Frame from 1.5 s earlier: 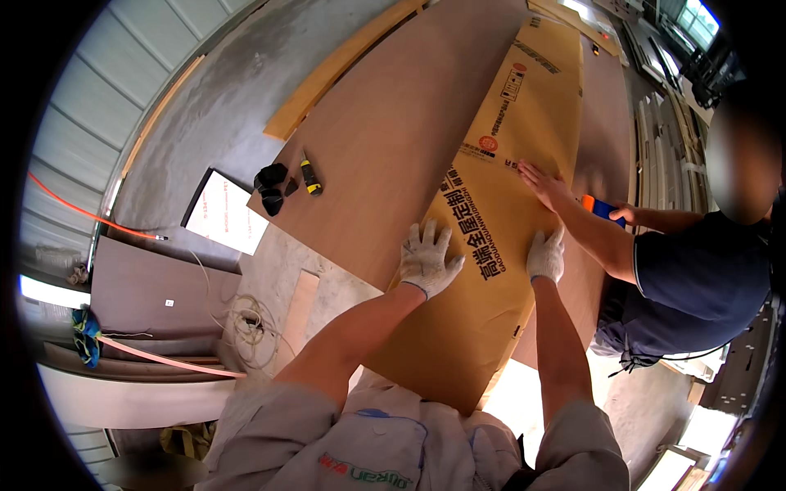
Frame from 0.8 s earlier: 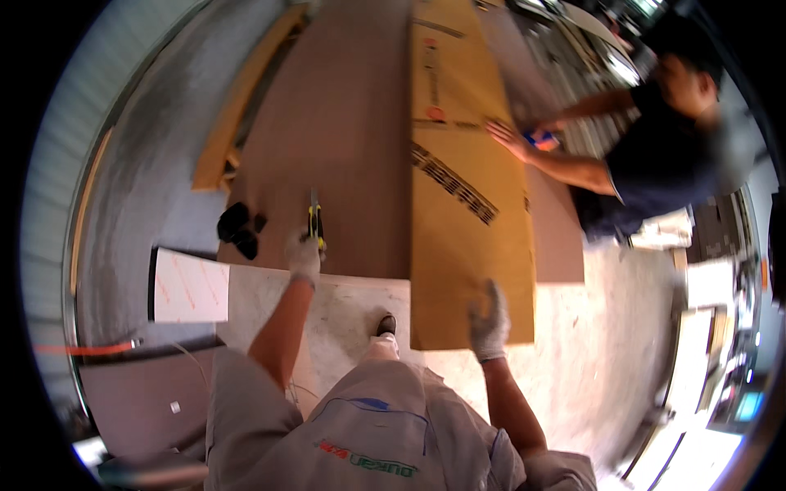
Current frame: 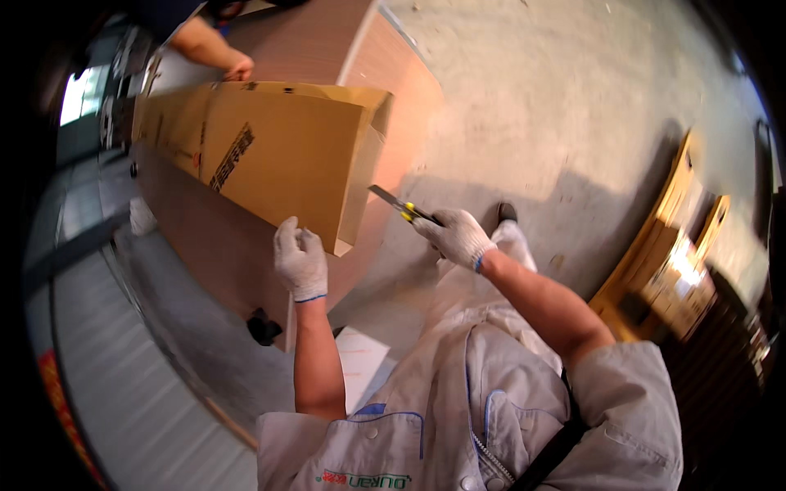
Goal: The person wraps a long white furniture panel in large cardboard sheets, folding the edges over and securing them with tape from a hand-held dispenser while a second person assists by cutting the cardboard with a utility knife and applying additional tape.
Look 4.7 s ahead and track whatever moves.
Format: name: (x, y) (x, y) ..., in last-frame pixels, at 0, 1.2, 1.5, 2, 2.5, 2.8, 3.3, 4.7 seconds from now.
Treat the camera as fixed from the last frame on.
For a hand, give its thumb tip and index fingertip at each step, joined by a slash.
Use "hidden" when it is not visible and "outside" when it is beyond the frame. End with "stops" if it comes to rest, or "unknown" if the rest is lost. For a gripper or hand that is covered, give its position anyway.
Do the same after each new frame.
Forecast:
yellow and black utility knife: (408, 210) hidden hidden hidden (385, 123) (364, 117) hidden hidden
long cardboard-wrapped panel: (239, 141) (235, 139) (238, 142) (239, 134) (236, 122) (253, 88) (225, 116) (227, 132)
left hand: (306, 232)/(294, 219) (263, 224)/(261, 203) (267, 224)/(266, 201) (268, 222)/(266, 201) (340, 137)/(328, 113) (326, 129)/(316, 116) (330, 133)/(325, 120) (327, 125)/(301, 103)
right hand: (418, 222)/(432, 238) (337, 244)/(337, 236) (340, 242)/(339, 241) (376, 248)/(374, 245) (401, 147)/(395, 134) (372, 140)/(372, 129) (348, 124)/(352, 117) (367, 143)/(356, 131)

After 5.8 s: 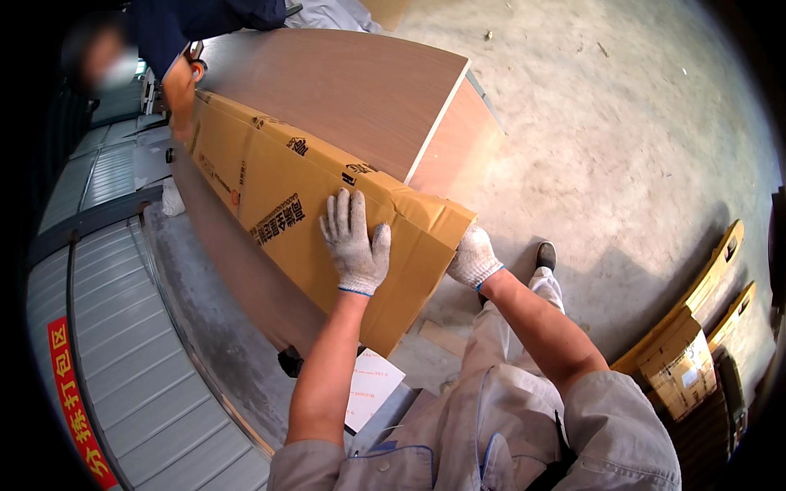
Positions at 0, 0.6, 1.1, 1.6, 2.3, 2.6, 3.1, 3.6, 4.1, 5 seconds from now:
yellow and black utility knife: hidden (507, 291) (480, 304) hidden hidden hidden (507, 350) (362, 317) (293, 310) (293, 310)
long cardboard-wrapped panel: (264, 174) (272, 202) (255, 222) (271, 223) (268, 224) (267, 222) (258, 212) (269, 195) (277, 190) (259, 194)
left hand: (385, 225)/(355, 192) (390, 218)/(360, 187) (365, 298)/(343, 272) (348, 279)/(319, 251) (350, 277)/(320, 250) (351, 277)/(321, 249) (356, 300)/(347, 290) (428, 285)/(416, 274) (418, 295)/(402, 283) (414, 300)/(395, 283)
right hand: (434, 245)/(429, 222) (492, 307)/(497, 299) (462, 338)/(467, 321) (417, 322)/(420, 316) (404, 319)/(393, 312) (426, 326)/(421, 317) (496, 358)/(501, 348) (350, 346)/(350, 326) (421, 185)/(411, 157) (436, 244)/(432, 237)

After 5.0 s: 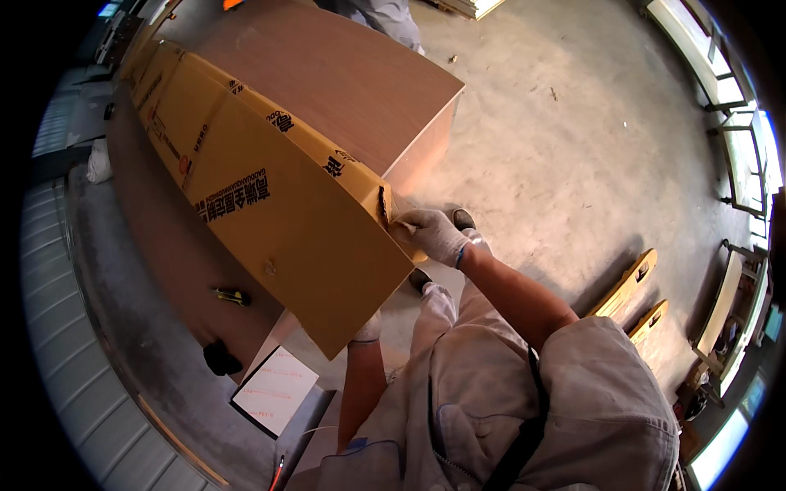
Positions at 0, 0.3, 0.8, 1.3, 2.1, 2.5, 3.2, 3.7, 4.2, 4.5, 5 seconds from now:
long cardboard-wrapped panel: (227, 160) (228, 152) (233, 153) (230, 163) (223, 189) (187, 166) (204, 152) (218, 149) (221, 150) (214, 160) (229, 145)
left hand: (367, 290)/(348, 272) (350, 265)/(337, 242) (368, 260)/(363, 261) (395, 316)/(387, 302) (350, 265)/(315, 234) (361, 260)/(320, 224) (361, 259)/(323, 219) (350, 251)/(324, 218) (345, 248)/(312, 214) (338, 252)/(310, 217) (300, 245)/(302, 219)
right hand: (399, 238)/(394, 231) (388, 244)/(383, 238) (393, 225)/(394, 218) (375, 256)/(379, 253) (380, 221)/(375, 214) (392, 226)/(378, 215) (387, 223)/(387, 218) (392, 205)/(409, 184) (414, 230)/(415, 227) (419, 239)/(444, 206) (332, 291)/(340, 252)

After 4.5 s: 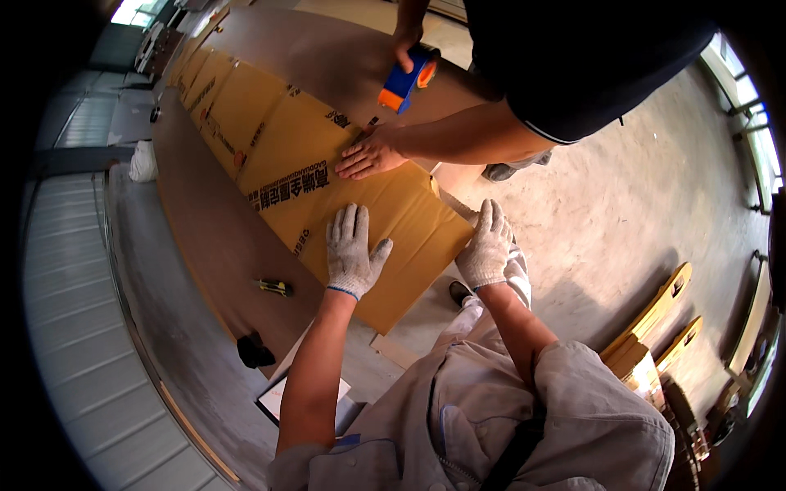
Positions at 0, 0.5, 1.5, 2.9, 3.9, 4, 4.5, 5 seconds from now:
long cardboard-wrapped panel: (276, 147) (293, 134) (262, 135) (282, 148) (290, 166) (291, 165) (294, 162) (304, 163)
left hand: (387, 241)/(362, 207) (351, 233)/(354, 213) (358, 236)/(355, 215) (351, 276)/(322, 267) (386, 301)/(385, 265) (392, 287)/(387, 248) (398, 238)/(374, 203) (405, 231)/(369, 200)
right hand: (464, 232)/(487, 200) (381, 274)/(391, 236) (395, 222)/(386, 216) (439, 191)/(450, 178) (428, 215)/(396, 193) (422, 213)/(382, 189) (422, 212)/(397, 173) (435, 241)/(426, 249)

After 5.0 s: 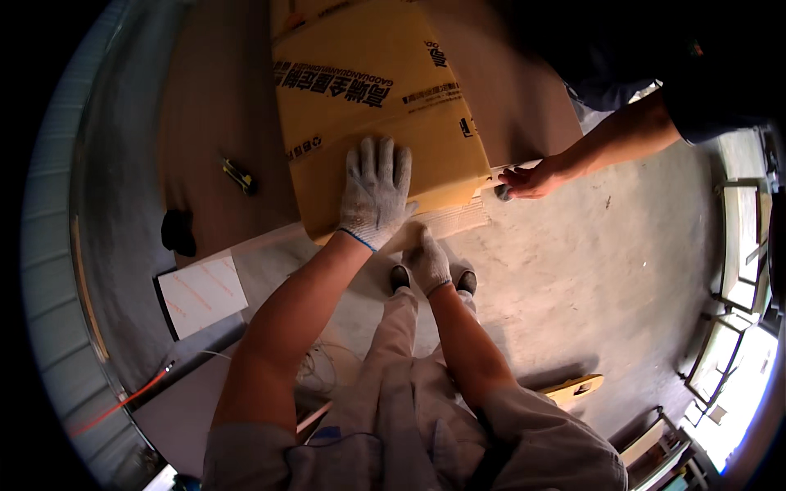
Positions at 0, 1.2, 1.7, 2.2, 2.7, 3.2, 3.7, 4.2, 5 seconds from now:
long cardboard-wrapped panel: (356, 68) (332, 41) (328, 38) (343, 38) (340, 71) (335, 55) (312, 61) (308, 75) (292, 88)
left hand: (413, 204)/(402, 150) (359, 228)/(340, 223) (339, 202)/(316, 201) (333, 195)/(333, 201) (341, 265)/(338, 257) (345, 281)/(320, 263) (370, 278)/(355, 270) (373, 276)/(376, 259) (359, 270)/(389, 270)
right hand: (427, 228)/(411, 229) (415, 187)/(412, 193) (399, 193)/(412, 206) (434, 164)/(469, 126) (446, 246)/(472, 220) (442, 231)/(455, 218) (443, 223)/(466, 223) (374, 293)/(394, 281) (347, 300)/(397, 287)

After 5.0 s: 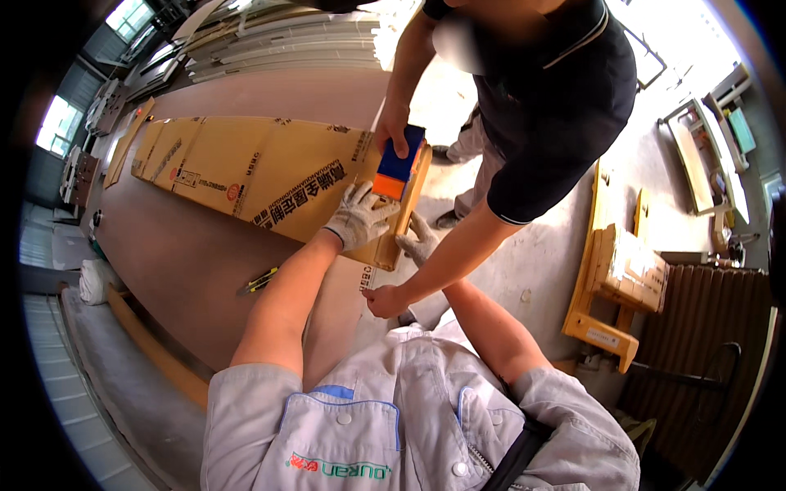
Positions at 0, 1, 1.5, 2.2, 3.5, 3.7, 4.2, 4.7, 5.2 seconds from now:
long cardboard-wrapped panel: (258, 172) (338, 155) (355, 126) (359, 101) (206, 200) (222, 216) (182, 164) stops
left hand: (385, 227)/(396, 206) (377, 223)/(393, 205) (375, 227)/(389, 211) (377, 219)/(377, 196) (389, 252)/(353, 207) (388, 252)/(349, 214) (372, 285)/(342, 258) (428, 350)/(405, 342) (440, 340)/(419, 333)
right hand: (397, 235)/(411, 210) (394, 238)/(408, 208) (408, 187)/(422, 172) (409, 187)/(423, 174) (416, 270)/(416, 274) (454, 268)/(452, 271) (514, 301)/(514, 307) (534, 304)/(534, 310) (535, 312)/(535, 312)

